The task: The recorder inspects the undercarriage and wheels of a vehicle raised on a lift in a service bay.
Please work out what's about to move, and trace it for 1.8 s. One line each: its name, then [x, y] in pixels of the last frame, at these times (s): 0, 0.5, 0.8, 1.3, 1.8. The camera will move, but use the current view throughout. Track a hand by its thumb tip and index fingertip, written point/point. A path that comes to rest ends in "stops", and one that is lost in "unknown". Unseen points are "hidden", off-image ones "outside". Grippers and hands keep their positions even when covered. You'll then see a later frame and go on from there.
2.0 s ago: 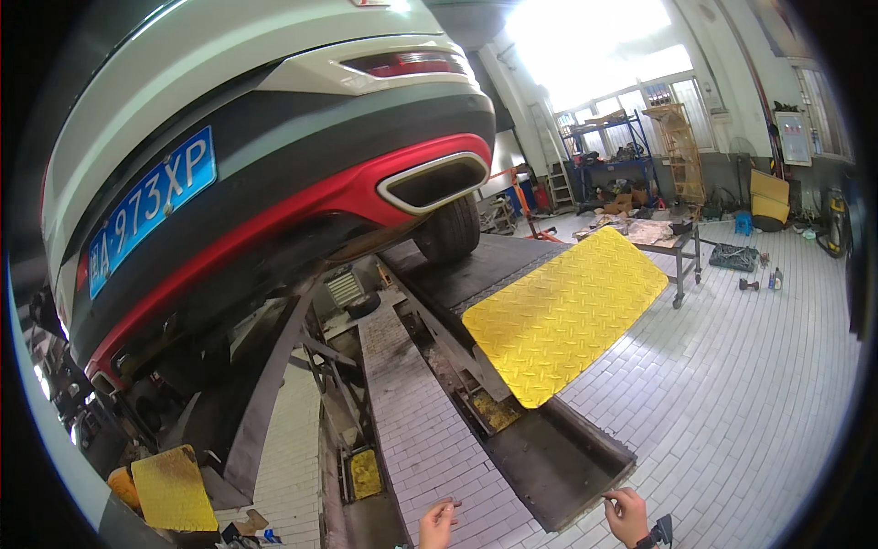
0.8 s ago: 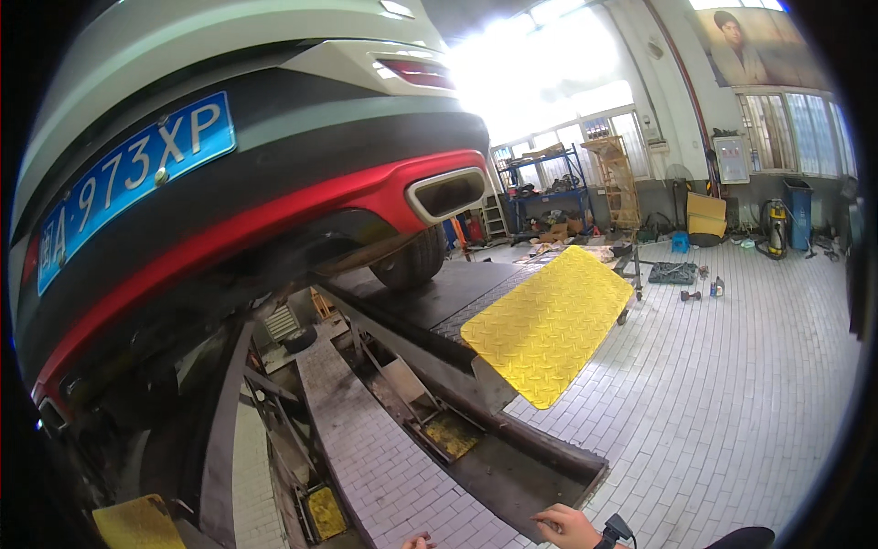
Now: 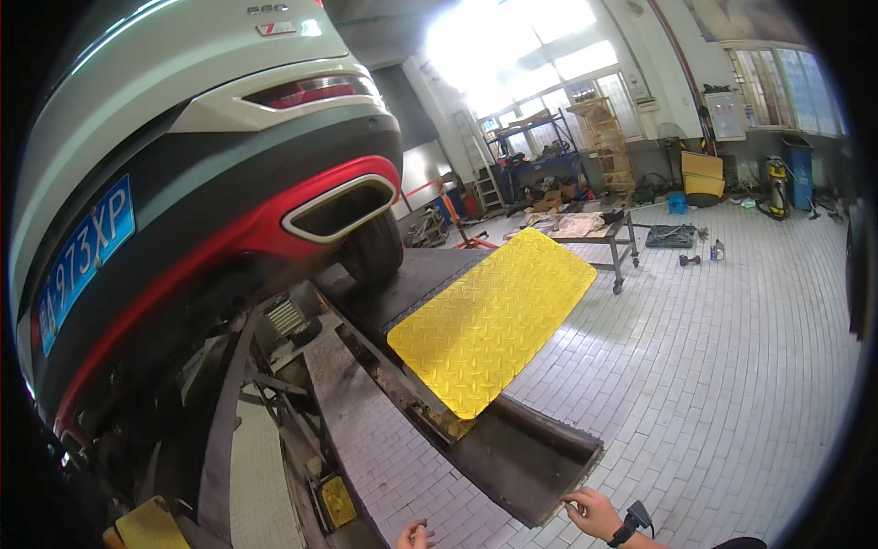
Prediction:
left hand: [419, 528]/[422, 523] [400, 528]/[403, 523] [371, 537]/[376, 532] outside outside
right hand: [567, 509]/[562, 502] [519, 518]/[512, 511] [466, 491]/[459, 484] [429, 424]/[417, 417] [458, 357]/[459, 346]

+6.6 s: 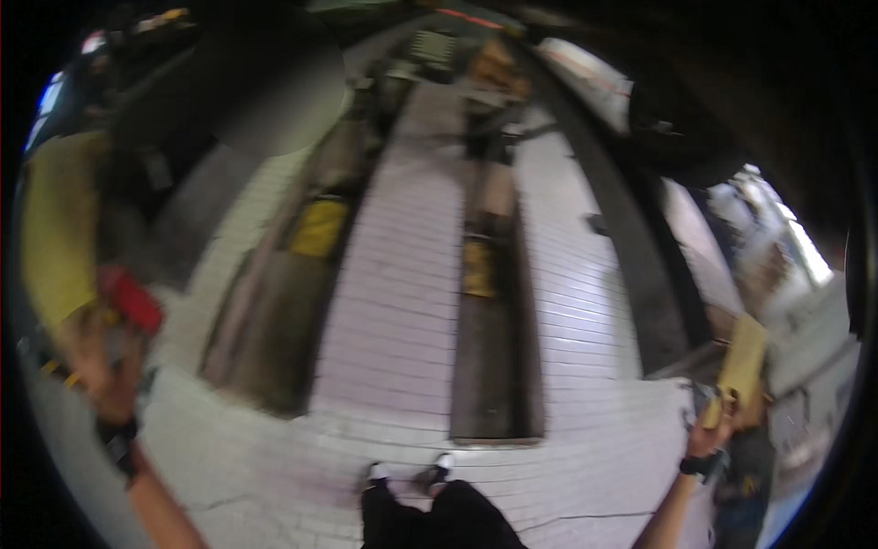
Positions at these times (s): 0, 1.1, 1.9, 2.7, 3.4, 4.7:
left hand: [130, 330]/[115, 301] outside outside outside outside outside
right hand: [712, 405]/[724, 390] [510, 495]/[506, 491] [495, 542]/[493, 540] outside outside/[339, 548] [293, 508]/[296, 503]

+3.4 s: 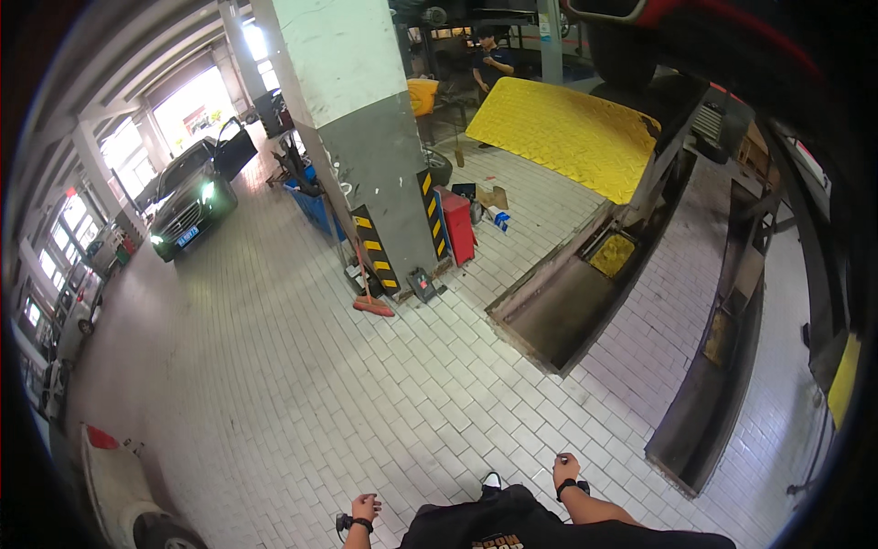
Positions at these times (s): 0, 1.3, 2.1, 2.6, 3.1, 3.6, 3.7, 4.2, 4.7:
left hand: [370, 495]/[375, 495] [376, 428]/[379, 433] [343, 371]/[345, 377] [357, 339]/[358, 345] [371, 331]/[373, 337] [378, 334]/[381, 340] [376, 338]/[379, 343] [376, 385]/[380, 381] [459, 369]/[458, 371]
right hand: [557, 457]/[558, 456] [569, 397]/[571, 397] [511, 321]/[512, 324] [541, 381]/[546, 384] [515, 437]/[526, 443] [512, 433]/[515, 439] [512, 442]/[516, 446] [514, 545]/[517, 546] outside

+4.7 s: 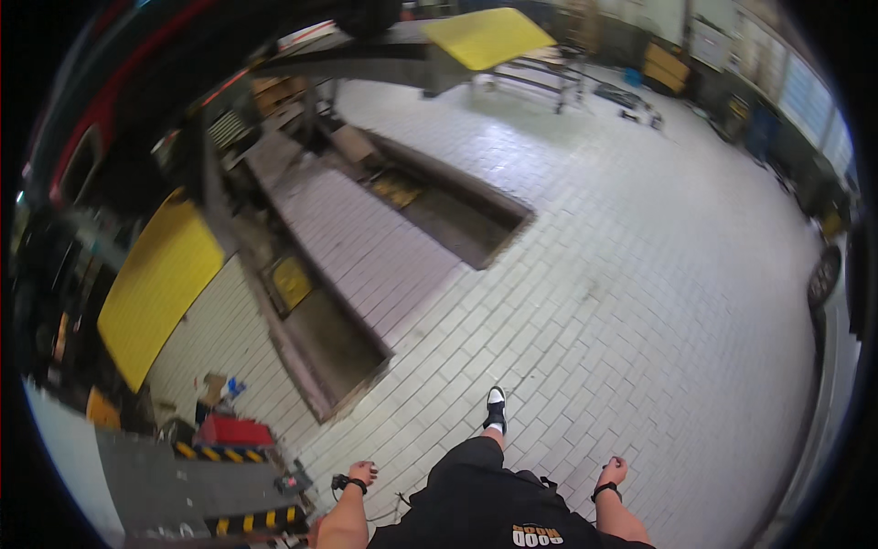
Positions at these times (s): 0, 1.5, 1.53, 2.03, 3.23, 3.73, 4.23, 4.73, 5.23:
left hand: [371, 461]/[373, 462] [572, 290]/[569, 296] [574, 285]/[571, 291] [604, 174]/[603, 179] [574, 175]/[575, 178] [524, 107]/[524, 110] [525, 124]/[525, 128] [495, 111]/[496, 114] [457, 75]/[457, 78]
right hand: [614, 459]/[614, 457] [737, 293]/[735, 295] [735, 290]/[733, 292] [737, 320]/[735, 326] [639, 126]/[639, 128] [634, 131]/[634, 134] [563, 80]/[564, 83] [555, 79]/[555, 81] [549, 75]/[551, 79]

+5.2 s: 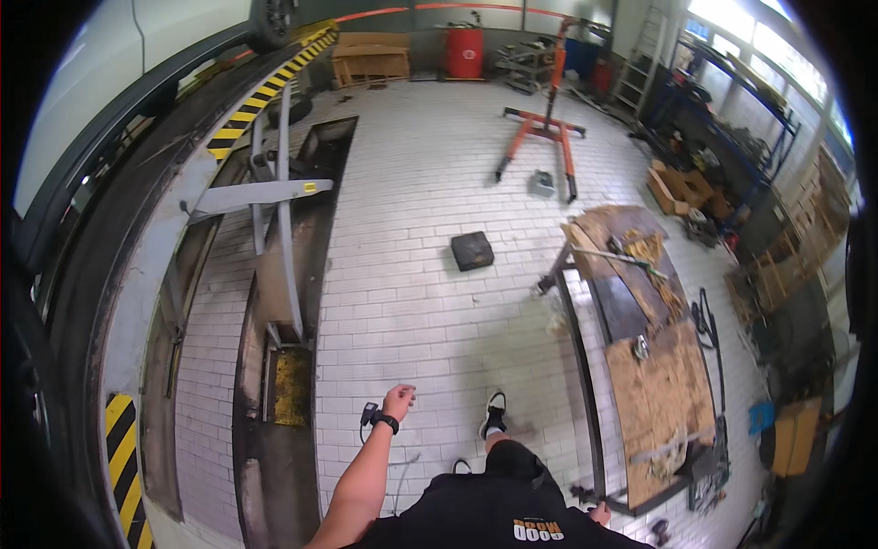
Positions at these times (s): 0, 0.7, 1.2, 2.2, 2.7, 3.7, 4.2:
left hand: [411, 391]/[413, 390] [360, 400]/[363, 401] [345, 318]/[349, 323] [171, 206]/[166, 207] [138, 204]/[137, 203] unknown
right hand: [603, 500]/[600, 502] [532, 271]/[532, 273] [544, 262]/[548, 272] [358, 80]/[358, 80] [242, 83]/[238, 82] [213, 89]/[213, 93] [213, 91]/[212, 95]

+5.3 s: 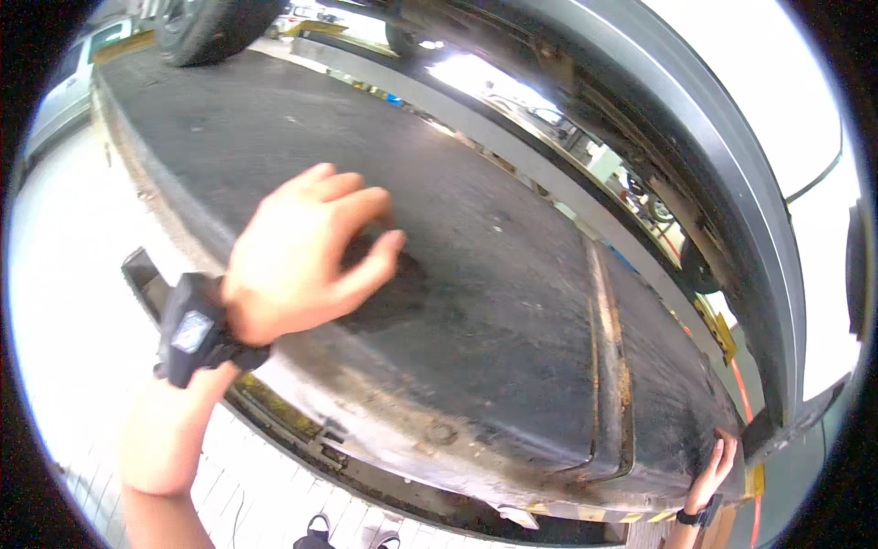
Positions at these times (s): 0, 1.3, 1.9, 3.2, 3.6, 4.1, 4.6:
left hand: [381, 239]/[367, 223] [356, 217]/[359, 195] [335, 509]/[328, 487] outside outside outside outside
right hand: [722, 443]/[718, 436] [707, 447]/[714, 437] outside unknown

